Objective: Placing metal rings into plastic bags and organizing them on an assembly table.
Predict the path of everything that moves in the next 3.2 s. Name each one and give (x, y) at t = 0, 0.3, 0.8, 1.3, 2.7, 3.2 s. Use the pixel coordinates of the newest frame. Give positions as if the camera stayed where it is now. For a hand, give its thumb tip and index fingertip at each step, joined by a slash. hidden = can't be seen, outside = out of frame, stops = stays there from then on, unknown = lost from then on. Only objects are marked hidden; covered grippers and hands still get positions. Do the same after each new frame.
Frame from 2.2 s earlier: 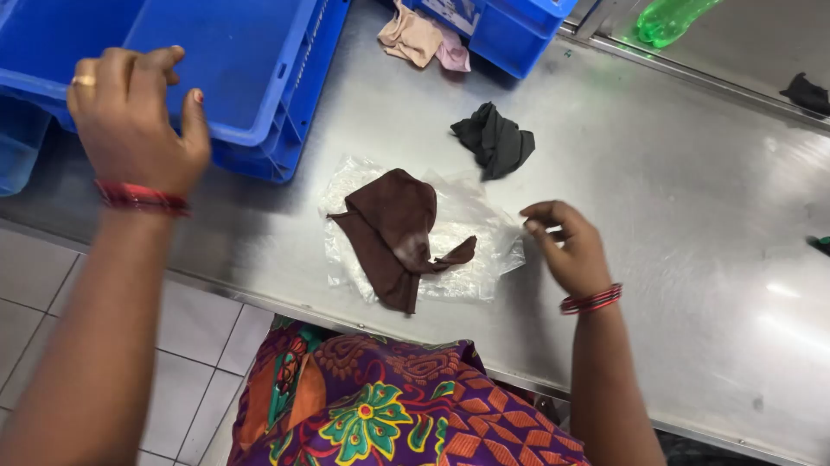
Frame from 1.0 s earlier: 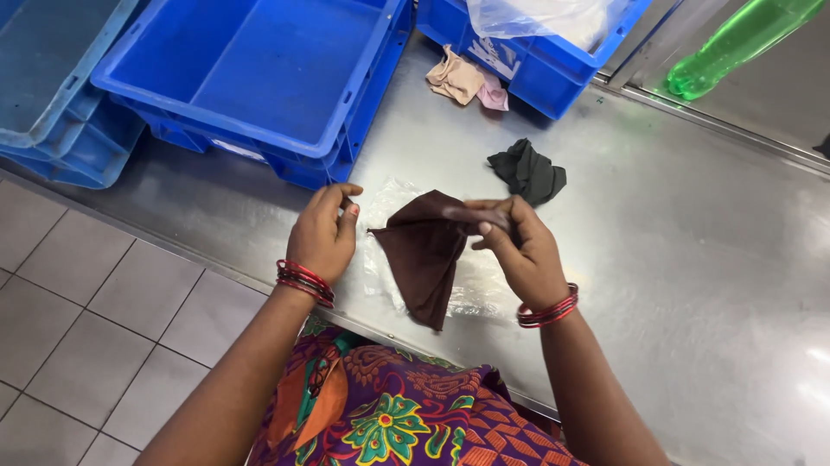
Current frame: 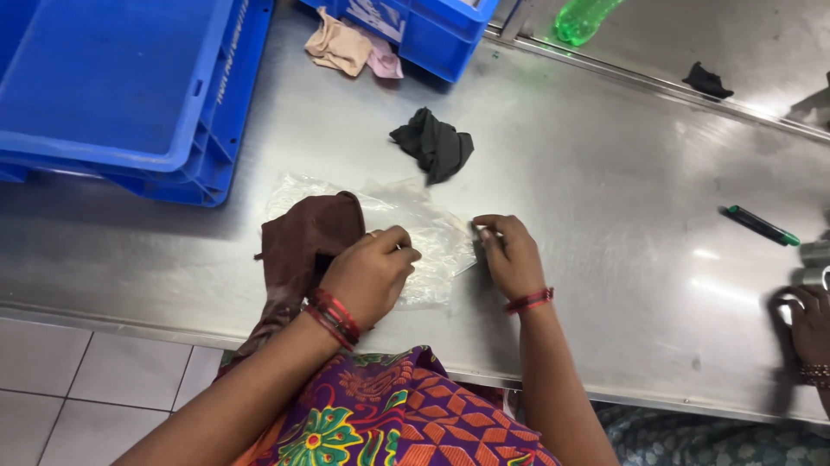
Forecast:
left hand: (409, 269)/(415, 261) (433, 266)/(432, 253) (440, 240)/(440, 228) (444, 257)/(440, 233) (420, 219)/(426, 206) (415, 212)/(422, 201)
right hand: (486, 232)/(478, 220) (478, 229)/(468, 222) (469, 222)/(456, 238) (451, 237)/(466, 222) (465, 242)/(472, 255) (458, 248)/(455, 226)

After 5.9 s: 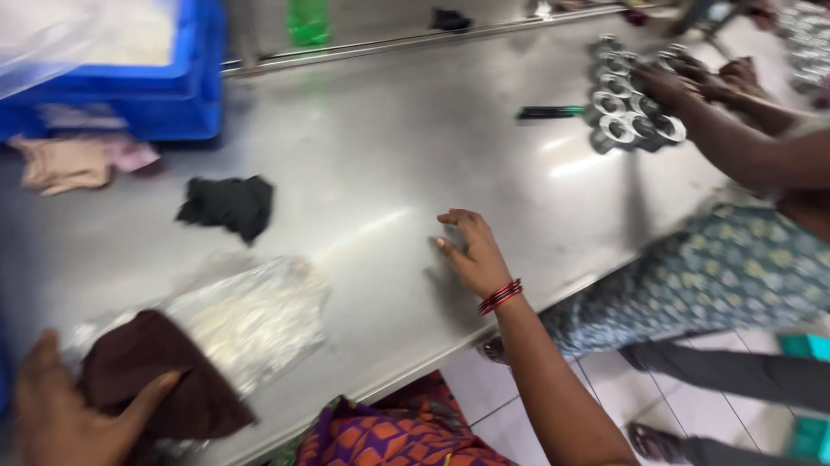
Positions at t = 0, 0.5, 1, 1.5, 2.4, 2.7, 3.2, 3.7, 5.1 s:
brown cloth: (158, 373) (158, 373) (158, 373) (187, 380) outside (97, 391) (64, 407) stops
left hand: (171, 385)/(44, 341) (180, 414)/(57, 381) (178, 373)/(87, 342) (187, 371)/(131, 346) outside (99, 374)/(87, 337) (251, 351)/(253, 345) (267, 328)/(265, 331) (270, 333)/(268, 326)
right hand: (437, 242)/(442, 218) (327, 271)/(335, 232) (330, 270)/(335, 240) (336, 264)/(325, 245) (264, 356)/(250, 346) (251, 381)/(229, 361) (362, 299)/(341, 301) (380, 326)/(351, 320) (291, 311)/(303, 299)

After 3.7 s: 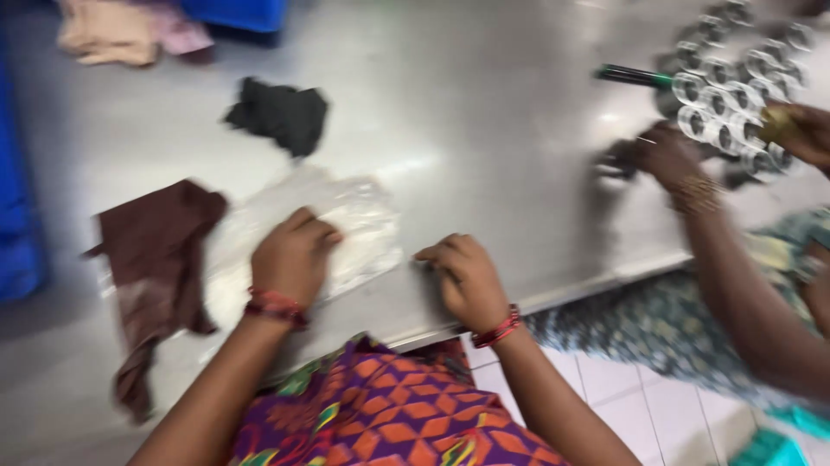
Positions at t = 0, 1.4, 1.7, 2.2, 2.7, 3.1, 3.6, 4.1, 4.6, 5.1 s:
metal ring: hidden (368, 230) (356, 239) (389, 230) (392, 224) (387, 230) (347, 241) (386, 227) (419, 235) (421, 231)
clear plastic bag: hidden hidden hidden hidden hidden hidden (323, 271) (286, 243) (352, 72) (336, 87)
left hand: (339, 237)/(335, 239) (342, 244)/(341, 236) (321, 260)/(321, 251) (328, 266)/(324, 256) (329, 256)/(328, 251) (330, 259)/(329, 254) (317, 253)/(316, 243) (255, 243)/(260, 240) (351, 63)/(347, 50) (361, 254)/(347, 245)
right hand: (452, 270)/(424, 255) (367, 228)/(377, 217) (379, 254)/(373, 224) (408, 244)/(401, 222) (407, 240)/(404, 217) (403, 247)/(402, 226) (363, 256)/(370, 232) (411, 241)/(403, 216) (446, 252)/(443, 229) (440, 248)/(440, 222)

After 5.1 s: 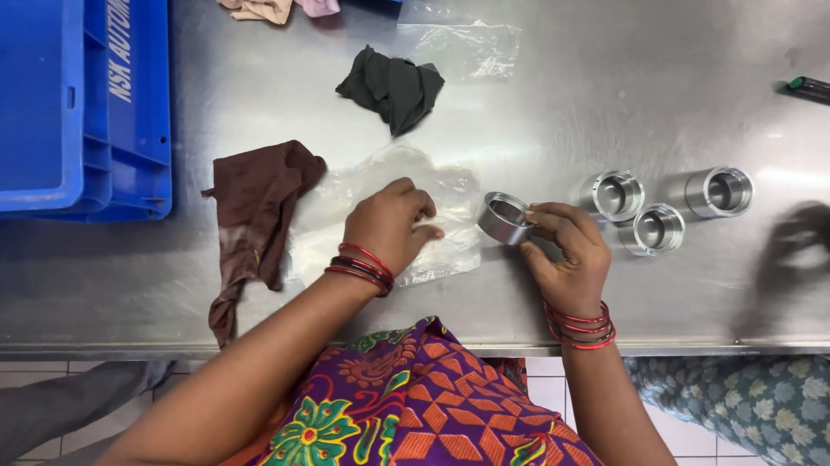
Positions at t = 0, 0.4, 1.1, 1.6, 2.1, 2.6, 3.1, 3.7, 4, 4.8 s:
metal ring: (504, 217) (510, 217) (466, 222) (423, 213) (402, 198) (417, 174) (466, 181) (473, 168) (510, 130) (468, 107)
clear plastic bag: hidden (425, 226) (425, 228) (411, 229) (406, 203) (447, 189) (471, 181) (469, 172) (511, 133) (468, 111)
left hand: (439, 230)/(427, 219) (419, 217)/(419, 213) (414, 227)/(415, 221) (397, 229)/(397, 219) (404, 191)/(402, 184) (444, 157)/(435, 151) (447, 194)/(441, 188) (439, 198)/(441, 182) (420, 228)/(419, 219) (435, 230)/(429, 219)
right hand: (521, 239)/(528, 211) (535, 232)/(533, 210) (477, 241)/(485, 172) (445, 232)/(443, 200) (449, 260)/(462, 161) (417, 240)/(476, 122) (453, 177)/(455, 169) (461, 177)/(467, 173) (521, 159)/(521, 132) (450, 221)/(466, 205)

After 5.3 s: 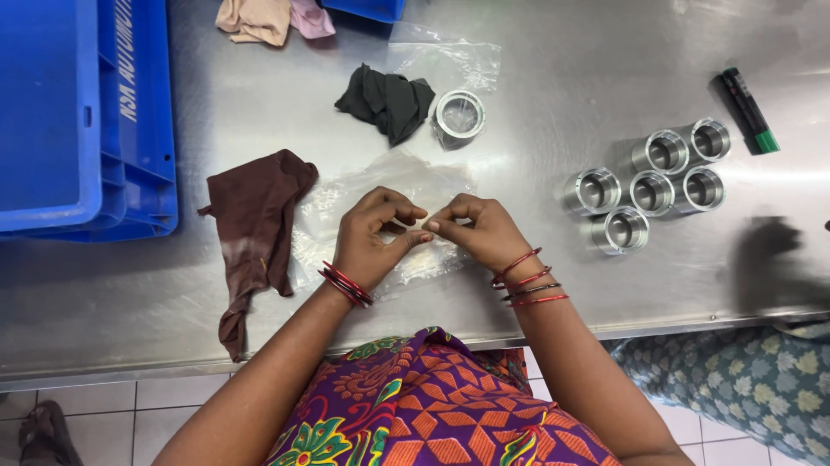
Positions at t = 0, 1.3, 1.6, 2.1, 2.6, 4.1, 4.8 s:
metal ring: (593, 192) (435, 233) (401, 231) (376, 236) (355, 229) (494, 191) (498, 136)
clear plastic bag: (425, 236) (408, 241) (383, 242) (372, 243) (357, 233) (492, 192) (497, 140)
left hand: (429, 237)/(423, 220) (407, 231)/(408, 223) (384, 233)/(381, 227) (381, 230)/(375, 227) (371, 209)/(365, 208) (428, 217)/(430, 200) (432, 231)/(432, 227)
right hand: (431, 227)/(434, 228) (451, 250)/(445, 204) (424, 267)/(423, 222) (398, 239)/(393, 220) (397, 238)/(393, 176) (469, 201)/(485, 191) (497, 224)/(489, 210)

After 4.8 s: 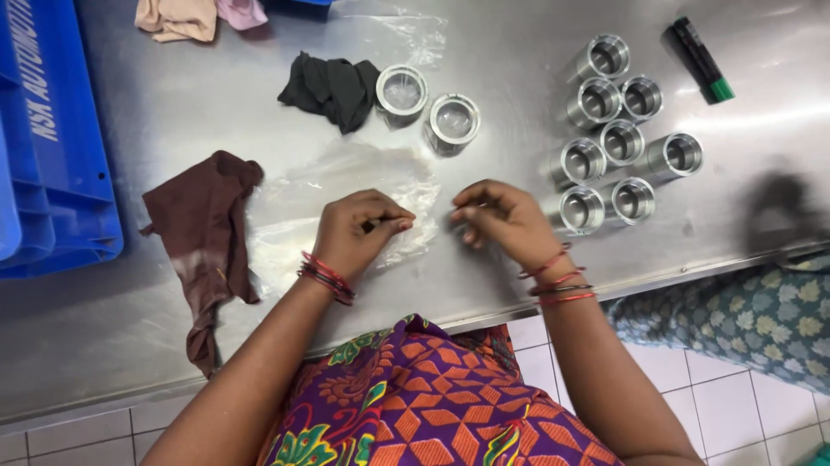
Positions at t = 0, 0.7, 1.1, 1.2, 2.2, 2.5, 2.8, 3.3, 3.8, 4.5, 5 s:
metal ring: (578, 210) (578, 210) (457, 227) (445, 232) (362, 190) (366, 174) (402, 189) (424, 188) (455, 200) (468, 118) (468, 118)
clear plastic bag: (409, 223) (407, 225) (419, 227) (421, 231) (389, 196) (398, 176) (429, 190) (429, 194) (452, 204) (466, 122) (466, 122)
left hand: (406, 226)/(405, 222) (407, 235)/(402, 227) (417, 241)/(413, 231) (418, 243)/(416, 233) (390, 174)/(379, 174) (385, 153)/(379, 154) (412, 160)/(403, 161) (413, 216)/(408, 206) (434, 239)/(434, 225) (413, 227)/(413, 220) (418, 224)/(416, 217)
right hand: (472, 213)/(462, 199) (540, 233)/(610, 195) (463, 238)/(478, 181) (438, 233)/(449, 189) (420, 244)/(445, 184) (417, 248)/(442, 162) (387, 240)/(423, 133) (412, 195)/(416, 182) (440, 207)/(454, 200) (519, 155)/(501, 134) (489, 214)/(479, 205)

